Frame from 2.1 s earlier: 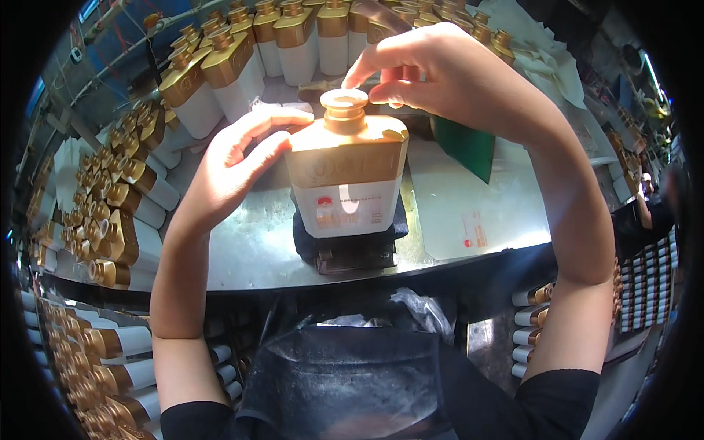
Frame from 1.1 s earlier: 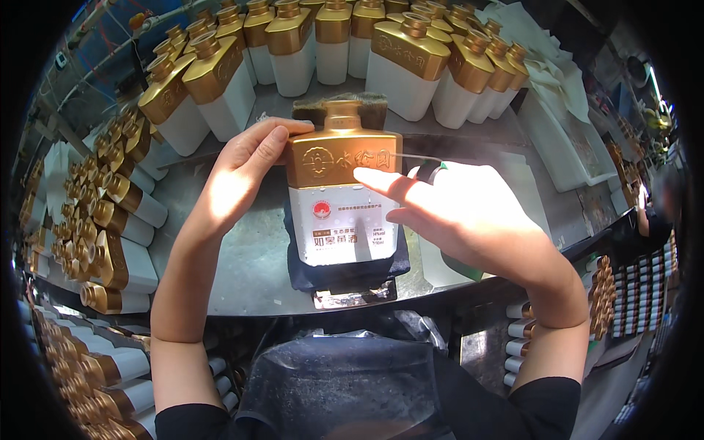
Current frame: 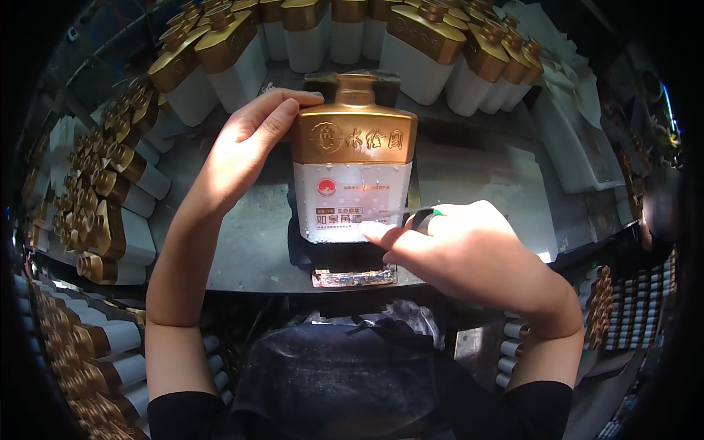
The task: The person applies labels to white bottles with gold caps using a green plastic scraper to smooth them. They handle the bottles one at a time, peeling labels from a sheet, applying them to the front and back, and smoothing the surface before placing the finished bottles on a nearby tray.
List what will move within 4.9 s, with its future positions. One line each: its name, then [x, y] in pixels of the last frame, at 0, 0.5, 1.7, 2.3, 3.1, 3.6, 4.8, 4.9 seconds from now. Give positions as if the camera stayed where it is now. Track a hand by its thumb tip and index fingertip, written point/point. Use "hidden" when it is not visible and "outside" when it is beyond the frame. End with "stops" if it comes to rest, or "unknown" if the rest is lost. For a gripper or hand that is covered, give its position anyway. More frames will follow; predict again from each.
labeled white bottle with gold top: [353, 167] [351, 163] [355, 183] [356, 194] [355, 194] [356, 206] [360, 226] [328, 223]
green plastic scraper: hidden [475, 226] [486, 191] [506, 199] [490, 255] [477, 290] [488, 295] [479, 290]
thin metal blade: [394, 218] [444, 91] [457, 42] [509, 35] [448, 235] [533, 215] [512, 149] [348, 123]
left hand: [295, 99]/[320, 104] [300, 111]/[320, 106] [298, 163]/[308, 124] [292, 187]/[308, 140] [297, 193]/[311, 143] [298, 223]/[304, 163] [299, 259]/[295, 186] [276, 247]/[268, 174]
right hand: [420, 251]/[399, 233] [421, 158]/[401, 115] [421, 116]/[407, 103] [451, 108]/[435, 95] [427, 238]/[398, 199] [464, 217]/[457, 182] [416, 245]/[405, 196] [365, 252]/[388, 229]

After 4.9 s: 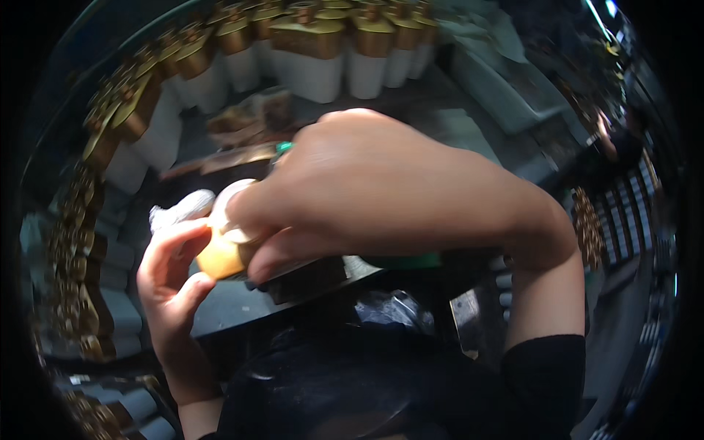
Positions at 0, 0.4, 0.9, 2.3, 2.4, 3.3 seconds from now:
labeled white bottle with gold top: [233, 247] [450, 250] [515, 360] hidden hidden hidden
blank white bottle with gold top: [148, 119] [148, 119] [148, 119] [148, 119] [142, 126] [254, 193]
green plastic scraper: [398, 261] [497, 301] [514, 378] hidden hidden [424, 288]
thin metal blade: [220, 161] [501, 128] hidden hidden hidden [402, 247]
left hand: [213, 281]/[193, 222] [161, 206]/[165, 172] [302, 144]/[296, 123] [155, 153]/[119, 144] [156, 133]/[112, 135] [196, 189]/[210, 184]
right hand: [267, 262]/[292, 235] [473, 231]/[456, 231] [535, 349]/[525, 358] [546, 181]/[524, 178] [532, 173]/[515, 169] [400, 264]/[408, 257]

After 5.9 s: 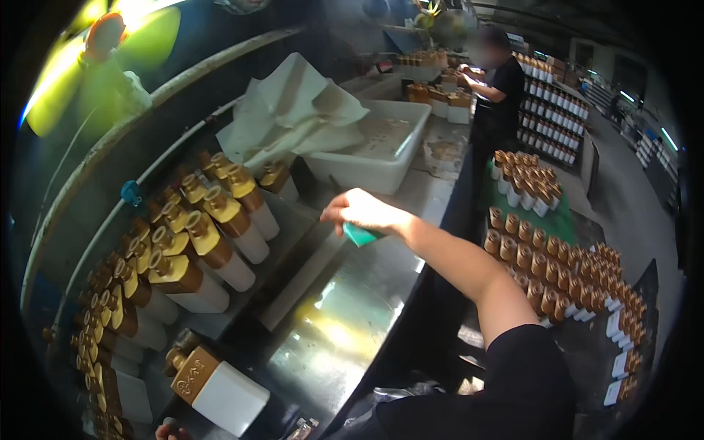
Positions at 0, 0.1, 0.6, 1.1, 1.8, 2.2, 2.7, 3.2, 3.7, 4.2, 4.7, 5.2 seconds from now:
green plastic scraper: [360, 233] [383, 280] [433, 337] [471, 227] [428, 188] stops
thin metal blade: [336, 185] [359, 230] [426, 279] hidden hidden [402, 135] [396, 153] [395, 153] [398, 152] [400, 150] [417, 141] hidden
stack of printed label sheets: [380, 136] [380, 136] [380, 136] [380, 136] [380, 136] [380, 136] [380, 136] [380, 136] [391, 131] [390, 121] [396, 95] [390, 107]
left hand: [167, 428]/[170, 419] [160, 418]/[167, 410] [167, 380]/[165, 368] [170, 412]/[166, 398] [178, 289]/[186, 288] [314, 226]/[321, 233] [343, 164]/[346, 177] [352, 186]/[358, 191] [362, 179]/[367, 181] [379, 175]/[376, 180] [375, 177]/[370, 184] [375, 175]/[370, 182]
right hand: [329, 201]/[327, 207] [350, 260]/[347, 264] [406, 305]/[402, 317] [469, 207]/[457, 222] [431, 136]/[428, 133] [391, 150]/[389, 149] [385, 156]/[384, 154] [387, 160]/[387, 156] [391, 159]/[389, 154] [391, 156]/[388, 151] [402, 146]/[398, 144] [436, 164]/[431, 165]

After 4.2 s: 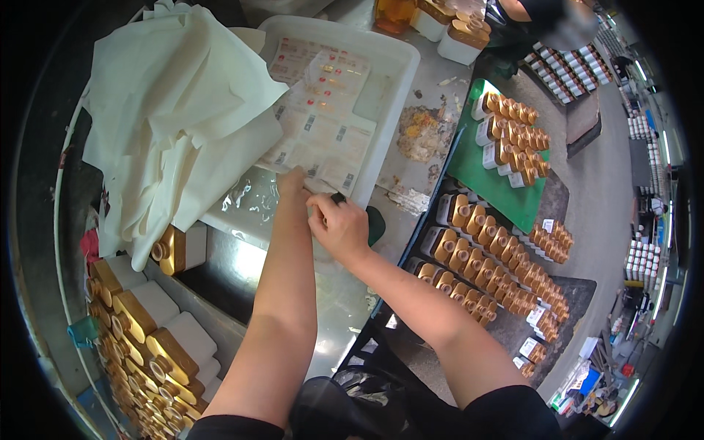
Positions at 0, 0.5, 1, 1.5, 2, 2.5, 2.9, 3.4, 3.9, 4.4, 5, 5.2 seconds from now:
thin metal blade: [333, 195] [366, 191] hidden hidden hidden hidden hidden hidden [287, 387] hidden hidden hidden
stack of printed label sheets: [319, 119] [329, 129] [311, 197] [271, 356] [284, 366] [296, 365] [290, 372] [263, 388] [285, 401] [301, 378] [312, 376] [311, 369]
left hand: [304, 166]/[300, 164] [297, 182]/[292, 178] [295, 228]/[290, 220] [286, 355]/[290, 336] [295, 388]/[295, 376] [308, 387]/[306, 374] [297, 368]/[294, 349] [270, 352]/[267, 342] [265, 324]/[268, 316] [281, 310]/[286, 310] [294, 287]/[293, 289] [299, 290]/[298, 291]
right hand: [318, 209]/[313, 204] [336, 205]/[331, 204] [388, 239]/[381, 239] [415, 204]/[387, 206] [382, 216]/[374, 208] [395, 257]/[383, 235] [365, 331]/[355, 313] [313, 386]/[308, 380] [278, 400]/[267, 393] [267, 400]/[265, 397] [356, 337]/[354, 327] [336, 324]/[338, 304]

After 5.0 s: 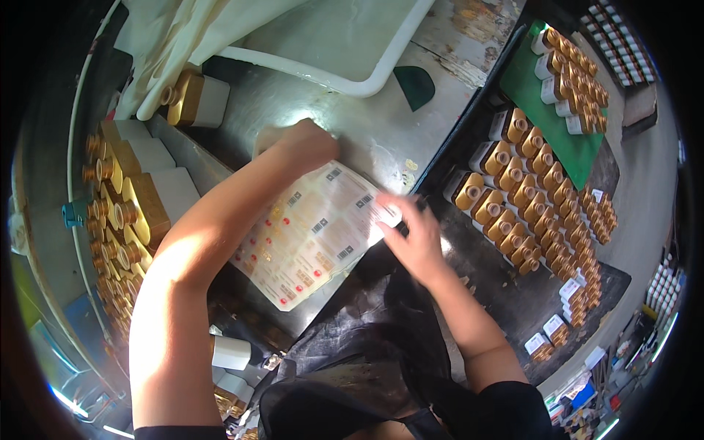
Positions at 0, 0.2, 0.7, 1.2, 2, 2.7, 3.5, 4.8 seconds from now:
thin metal blade: hidden hidden [391, 162] [381, 144] [385, 133] [393, 132] [403, 130] hidden
stack of printed label sheets: [306, 231] [306, 230] [314, 212] [312, 217] [311, 219] [324, 223] stops
left hand: [318, 154]/[317, 158] [324, 157]/[321, 160] [316, 168]/[330, 143] [254, 273]/[248, 270] [260, 256]/[266, 252] [283, 272]/[286, 263] [269, 262]/[265, 249] [275, 274]/[260, 252]
right hand: [384, 218]/[384, 202] [361, 201]/[367, 179] [379, 194]/[376, 175] [368, 170]/[375, 165] [379, 161]/[376, 156] [392, 163]/[381, 153] [405, 164]/[393, 151] [405, 160]/[392, 151]

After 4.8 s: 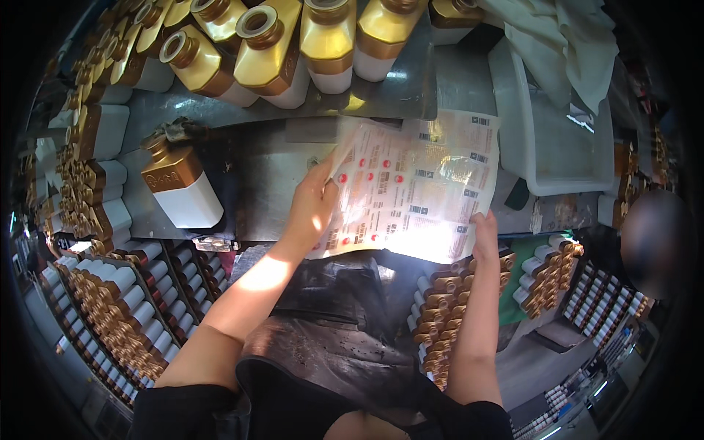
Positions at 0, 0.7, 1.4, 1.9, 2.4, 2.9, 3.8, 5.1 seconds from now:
thin metal blade: hidden [433, 186] [417, 175] [480, 200] [487, 191] hidden hidden [468, 196]
stack of printed label sheets: [405, 189] [424, 186] [409, 187] [387, 181] [385, 184] [384, 178] [379, 178] [377, 175]
left hand: [336, 184]/[343, 154] [368, 219]/[380, 175] [354, 141]/[362, 156] [308, 146]/[311, 145] [304, 172]/[308, 158] [294, 160]/[294, 148] [286, 152]/[300, 128] [276, 147]/[299, 123]
right hand: [471, 215]/[467, 201] [393, 196]/[397, 184] [378, 193]/[379, 178] [450, 199]/[456, 186] [469, 202]/[469, 194] [465, 202]/[464, 189] [460, 209]/[465, 197] [442, 198]/[445, 186]

